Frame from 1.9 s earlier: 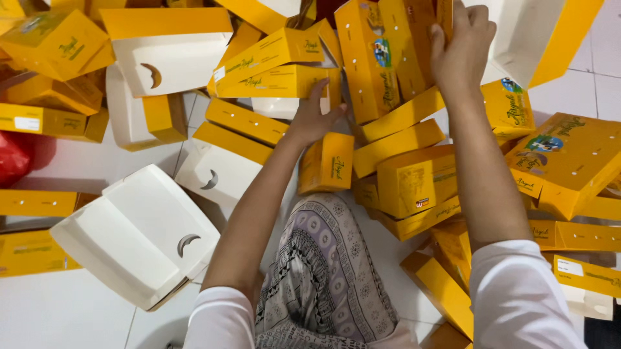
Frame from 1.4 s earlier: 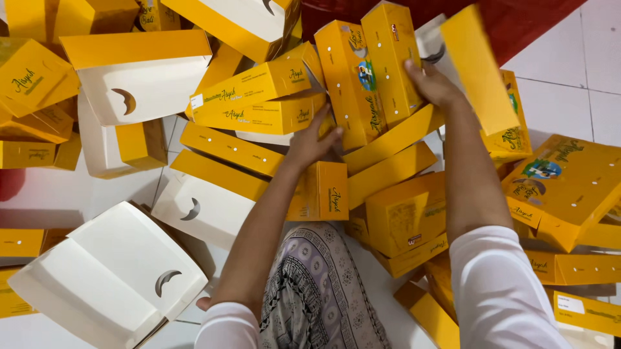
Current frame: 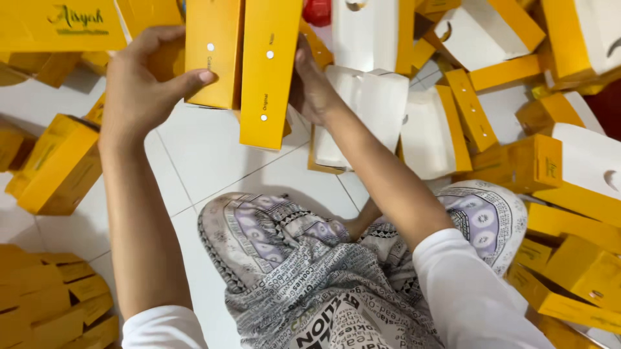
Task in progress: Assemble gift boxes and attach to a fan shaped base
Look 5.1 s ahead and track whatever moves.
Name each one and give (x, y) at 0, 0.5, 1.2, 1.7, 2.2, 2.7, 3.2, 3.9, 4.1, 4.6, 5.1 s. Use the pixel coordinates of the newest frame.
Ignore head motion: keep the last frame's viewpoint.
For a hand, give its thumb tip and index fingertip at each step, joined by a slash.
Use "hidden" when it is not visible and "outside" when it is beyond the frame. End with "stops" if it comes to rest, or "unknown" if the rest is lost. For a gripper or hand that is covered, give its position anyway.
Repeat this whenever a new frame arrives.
yellow gift box with white interior: (213, 50) (55, 75) (344, 78) (332, 105) (329, 149) (313, 106) (380, 68) (379, 111) (379, 106) (378, 91) (388, 70)
closed yellow gift box: (268, 70) (248, 33) stops
stack of nested open yellow boxes: (361, 116) (361, 116) (361, 116) (361, 116) (361, 116) (361, 116) (340, 138) (337, 98) (336, 88) (334, 53) (334, 53)
yellow gift box with cow picture: (248, 148) (248, 148) (248, 148) (248, 148) (248, 148) (248, 148) (248, 148) (248, 148) (248, 148) (259, 154) (299, 101)
left hand: (211, 78)/(188, 40) (167, 93)/(148, 54) (331, 132)/(326, 138) (310, 151)/(304, 135) (307, 154)/(312, 151) (285, 116)/(298, 121) (325, 172)/(311, 152) (335, 165)/(312, 154) (337, 158)/(312, 146) (288, 156)/(280, 141) (334, 162)/(321, 137)
right hand: (301, 61)/(274, 37) (240, 164)/(243, 84) (354, 116)/(348, 114) (327, 169)/(320, 149) (340, 156)/(335, 140) (346, 185)/(330, 175) (344, 132)/(338, 118) (348, 177)/(337, 159) (350, 174)/(338, 158) (345, 160)/(343, 140) (345, 153)/(361, 128)

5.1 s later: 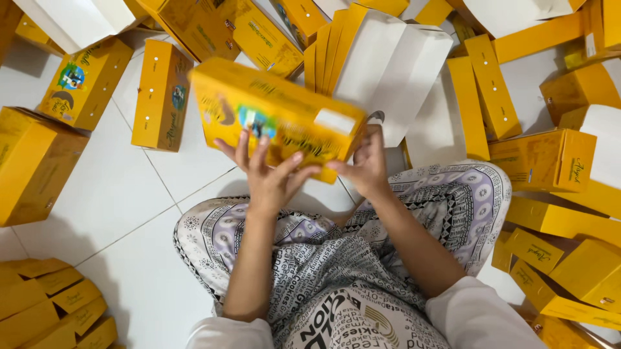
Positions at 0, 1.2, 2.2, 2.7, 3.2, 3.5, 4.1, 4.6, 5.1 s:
yellow gift box with white interior: (388, 70) (388, 70) (212, 79) (242, 101) (219, 96) (212, 92) stops
stack of nested open yellow boxes: (325, 53) (325, 53) (229, 109) (239, 115) (221, 109) (216, 104) stops
yellow gift box with cow picture: (277, 116) (337, 171) (511, 115) (356, 73) (373, 70) (326, 98) (336, 106) stops
yellow gift box with white interior: (448, 114) (448, 114) (448, 114) (448, 114) (448, 114) (448, 114) (428, 86) (361, 129) (322, 166)
left hand: (325, 179)/(307, 158) (312, 150)/(323, 152) (228, 161)/(223, 165) (232, 173)/(217, 167) (204, 152)/(182, 170) (329, 159)/(335, 148) (355, 190)/(328, 131) (354, 213)/(332, 168) (301, 176)/(320, 169)
right hand: (338, 161)/(357, 130) (368, 212)/(362, 145) (411, 145)/(420, 123) (342, 143)/(321, 131) (355, 149)/(333, 139) (331, 169)/(323, 160) (404, 129)/(415, 110) (424, 129)/(411, 116) (337, 173)/(347, 144)

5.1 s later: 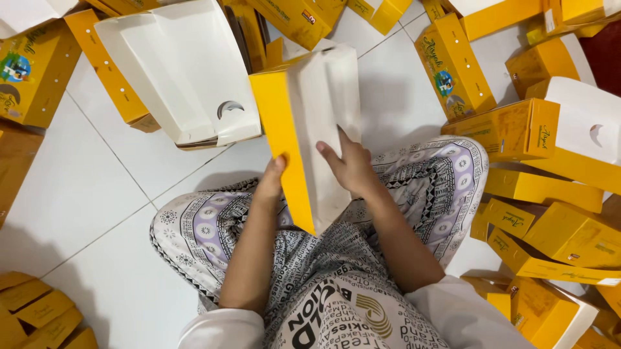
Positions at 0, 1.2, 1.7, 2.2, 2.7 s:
yellow gift box with white interior: (180, 74) (180, 74) (180, 74) (180, 74) (144, 80)
stack of nested open yellow boxes: (184, 87) (184, 87) (184, 87) (184, 87) (148, 91)
yellow gift box with cow picture: (340, 78) (304, 92) (303, 64) (320, 84) (320, 84)
yellow gift box with white interior: (303, 143) (357, 50) (346, 54) (323, 84) (323, 84)
yellow gift box with red logo: (248, 37) (248, 37) (248, 37) (221, 24) (226, 22)
left hand: (282, 154)/(301, 147) (314, 139)/(296, 115) (264, 107)/(277, 103) (219, 108)/(206, 104) (219, 108)/(218, 114)
right hand: (319, 149)/(327, 120) (322, 126)/(310, 124) (321, 135)/(309, 131) (233, 85)/(237, 55) (236, 91)/(244, 42)

